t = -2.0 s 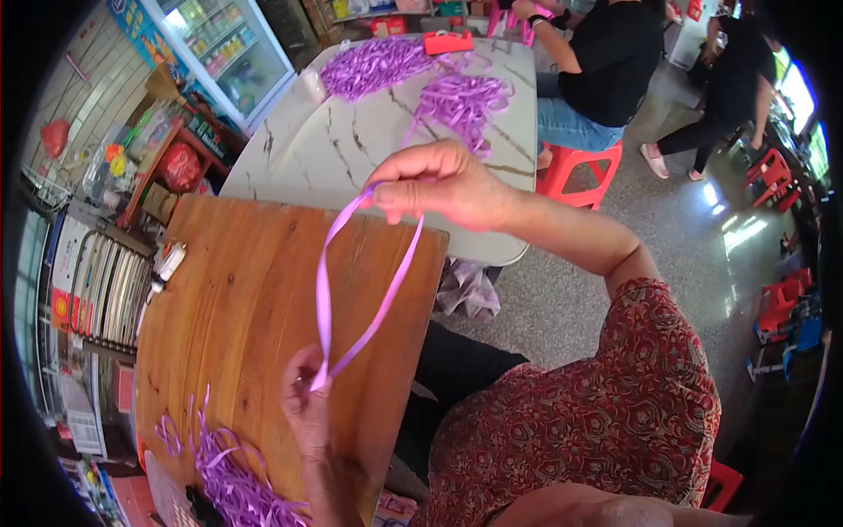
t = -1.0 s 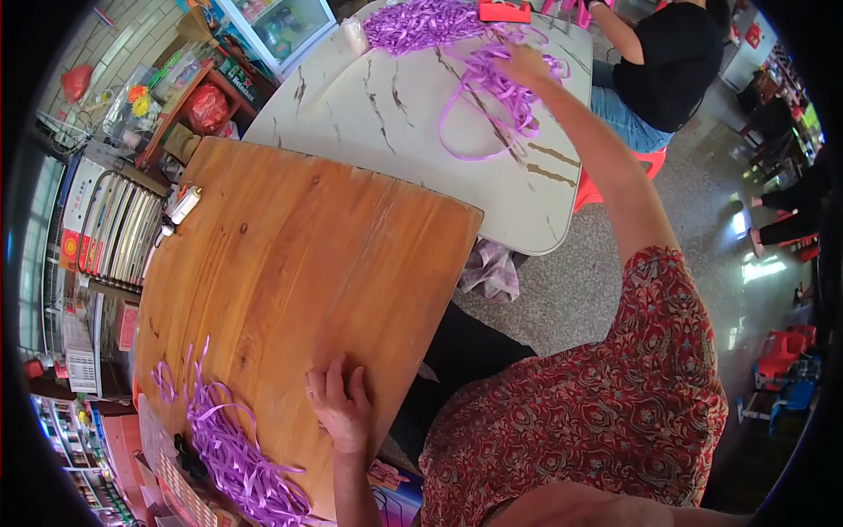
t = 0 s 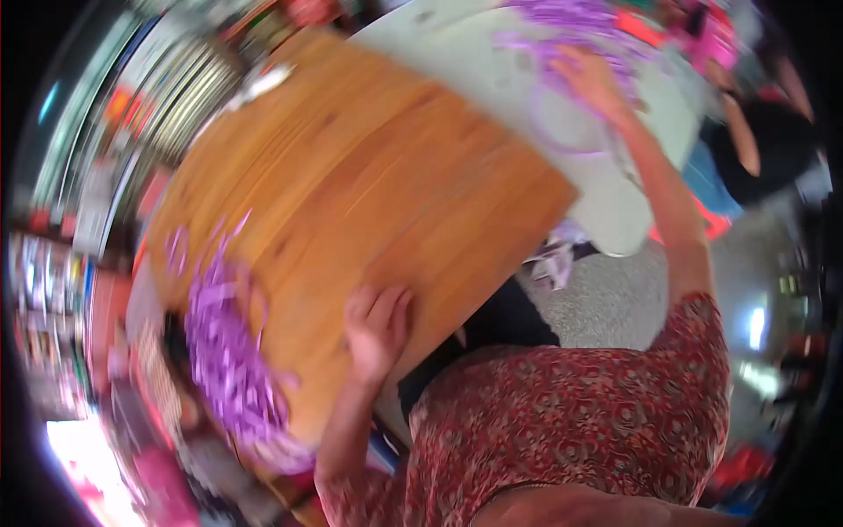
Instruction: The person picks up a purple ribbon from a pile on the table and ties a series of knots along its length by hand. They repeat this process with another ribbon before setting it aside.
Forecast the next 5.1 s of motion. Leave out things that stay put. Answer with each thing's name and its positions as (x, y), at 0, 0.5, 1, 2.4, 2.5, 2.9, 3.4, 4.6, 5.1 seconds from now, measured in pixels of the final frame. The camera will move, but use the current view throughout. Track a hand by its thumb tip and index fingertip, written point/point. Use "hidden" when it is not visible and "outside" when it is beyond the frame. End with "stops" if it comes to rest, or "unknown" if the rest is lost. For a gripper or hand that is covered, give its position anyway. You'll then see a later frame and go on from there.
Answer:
purple satin ribbon: hidden (215, 304) (215, 304) (262, 282) (266, 285) (265, 287) (271, 308) (354, 214) (360, 202)
left hand: (403, 294)/(401, 291) (289, 345)/(283, 344) (264, 318)/(253, 321) (287, 314)/(268, 312) (292, 312)/(278, 311) (298, 321)/(285, 317) (335, 298)/(328, 292) (321, 294)/(317, 286) (262, 275)/(257, 271)
right hand: (553, 63)/(556, 48) (340, 213)/(319, 202) (333, 223)/(321, 217) (333, 229)/(324, 221) (334, 231)/(324, 223) (335, 229)/(323, 222) (306, 254)/(290, 239) (407, 172)/(400, 175) (417, 143)/(404, 137)

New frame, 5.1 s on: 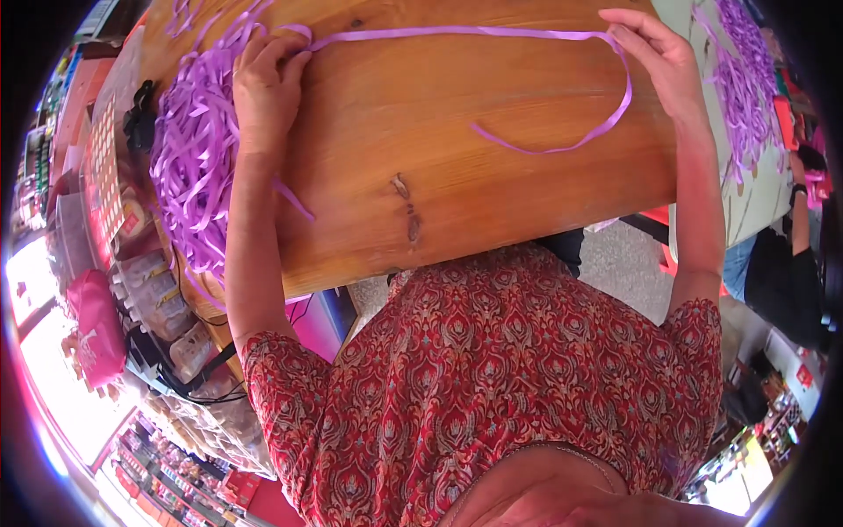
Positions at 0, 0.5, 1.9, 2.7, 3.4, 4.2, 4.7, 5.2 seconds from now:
purple satin ribbon: (527, 33) (496, 40) (473, 85) (460, 56) (496, 64) (621, 86) (595, 31) (452, 49)
left hand: (307, 51)/(303, 43) (430, 90)/(422, 36) (439, 110)/(428, 91) (210, 137)/(209, 127) (227, 138)/(207, 129) (604, 90)/(613, 65) (511, 33)/(503, 10) (337, 82)/(331, 61)
right hand: (618, 31)/(604, 13) (516, 96)/(497, 34) (500, 89)/(488, 60) (588, 69)/(591, 53) (639, 81)/(641, 64) (635, 97)/(645, 50) (695, 71)/(710, 54) (651, 65)/(650, 50)

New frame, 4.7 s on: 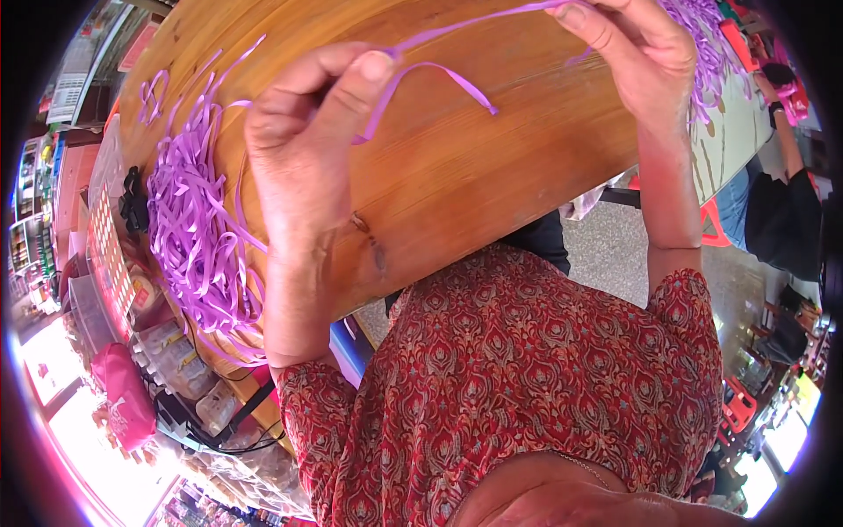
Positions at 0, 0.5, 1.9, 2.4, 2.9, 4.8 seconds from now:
purple satin ribbon: (441, 30) (355, 93) (350, 118) (329, 114) (332, 111) (297, 114)
left hand: (374, 67)/(365, 49) (278, 148)/(268, 131) (470, 116)/(469, 111) (456, 100)/(452, 79) (446, 100)/(446, 72) (441, 96)/(440, 90)
right hand: (562, 16)/outside (548, 33)/(541, 18) (517, 110)/(505, 94) (496, 107)/(472, 89) (478, 90)/(454, 68) (520, 129)/(500, 120)

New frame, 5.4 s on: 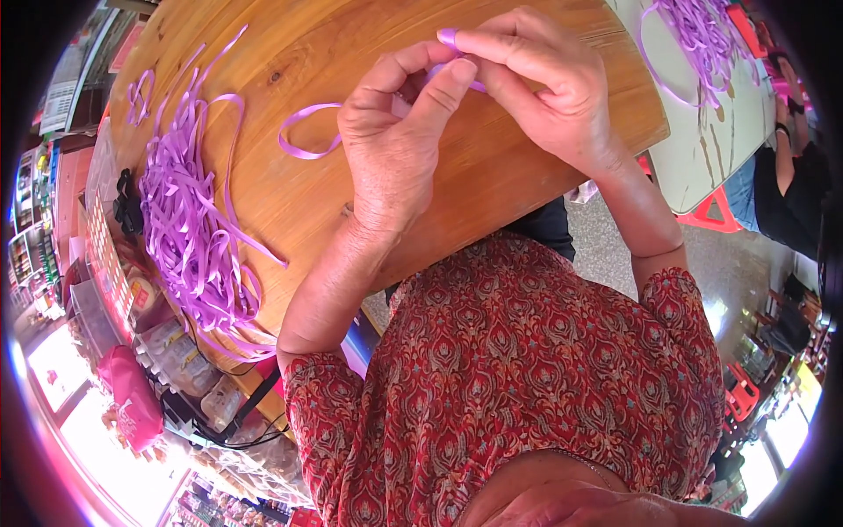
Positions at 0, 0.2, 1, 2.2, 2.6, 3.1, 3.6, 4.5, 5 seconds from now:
purple satin ribbon: (300, 113) (297, 114) (295, 126) stops
left hand: (456, 67)/(451, 50) (450, 68)/(444, 53) (435, 83)/(440, 69) (435, 91)/(431, 72) (412, 83)/(417, 65) (412, 86)/(422, 66) (440, 91)/(435, 67) (409, 79)/(419, 71) (423, 86)/(414, 62)
right hand: (485, 72)/(466, 38) (470, 67)/(460, 43) (492, 83)/(466, 51) (452, 72)/(442, 70) (464, 77)/(462, 52) (467, 81)/(458, 57) (478, 88)/(479, 84) (483, 94)/(467, 43) (454, 110)/(443, 78)

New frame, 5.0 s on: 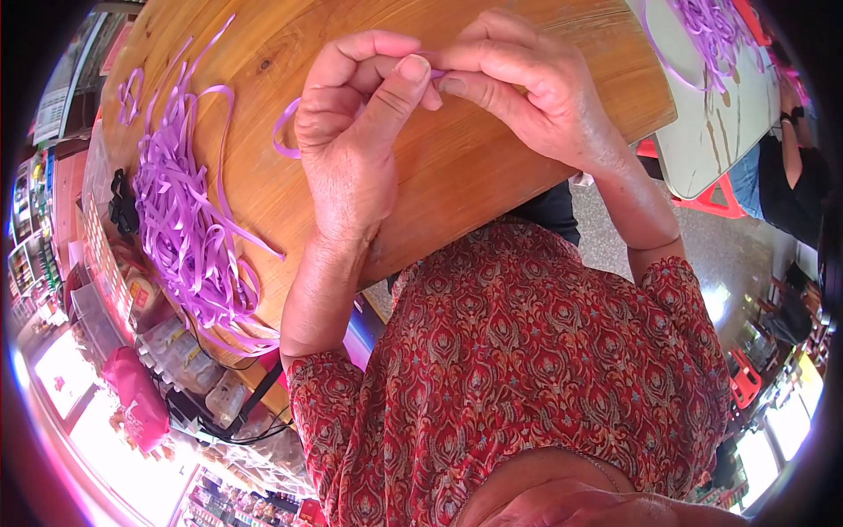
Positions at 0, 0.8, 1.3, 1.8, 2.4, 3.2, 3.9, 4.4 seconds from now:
purple satin ribbon: (282, 119) (410, 70) (416, 77) (419, 75) (388, 67) (425, 88) (446, 77) (435, 163)
left hand: (417, 67)/(406, 41) (379, 59)/(370, 37) (389, 58)/(384, 39) (394, 60)/(390, 36) (337, 59)/(325, 34) (422, 69)/(421, 30) (463, 136)/(469, 107) (457, 61)/(462, 51)
right hand: (451, 91)/(437, 58) (480, 98)/(470, 52) (452, 90)/(443, 69) (459, 88)/(446, 50) (530, 78)/(526, 65) (522, 54)/(519, 38) (505, 8)/outside outside

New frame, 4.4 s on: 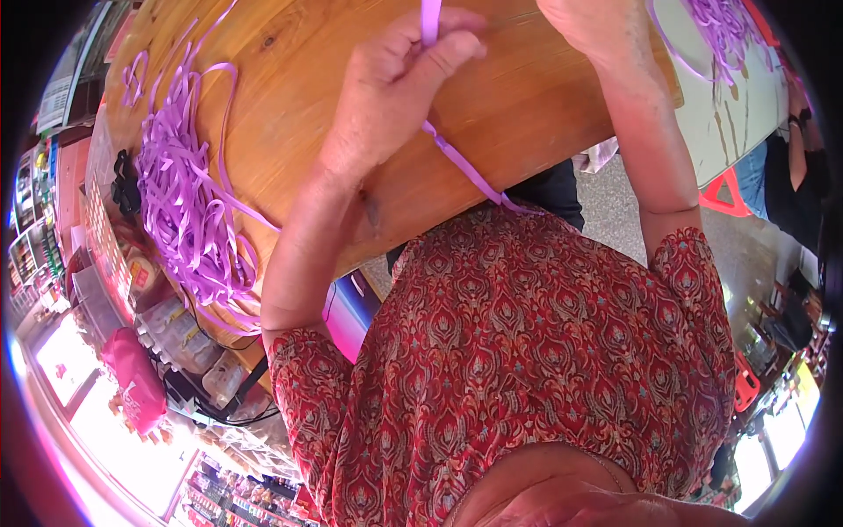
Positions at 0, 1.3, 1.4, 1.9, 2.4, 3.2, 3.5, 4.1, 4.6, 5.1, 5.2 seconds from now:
purple satin ribbon: (435, 132) (372, 42) (369, 43) (348, 101) (386, 92) (337, 95) (348, 94) (488, 76) (508, 99) (523, 46) (527, 41)
left hand: (459, 34)/(464, 26) (82, 144)/(91, 150) (91, 162)/(99, 181) (90, 170)/(111, 131) (192, 53)/(266, 38) (443, 111)/(483, 93) (466, 136)/(504, 121) (464, 65)/(478, 61) (487, 32)/(514, 42) (513, 64)/(523, 42) (507, 58)/(515, 38)
right hand: outside (573, 66)/(564, 47) (605, 63)/(598, 46) (620, 66)/(613, 51) (544, 126)/(545, 98) (533, 87)/(512, 61) (516, 108)/(488, 75) (547, 74)/(536, 26) (575, 64)/(581, 18) (573, 56)/(572, 6) (564, 48)/(558, 6)

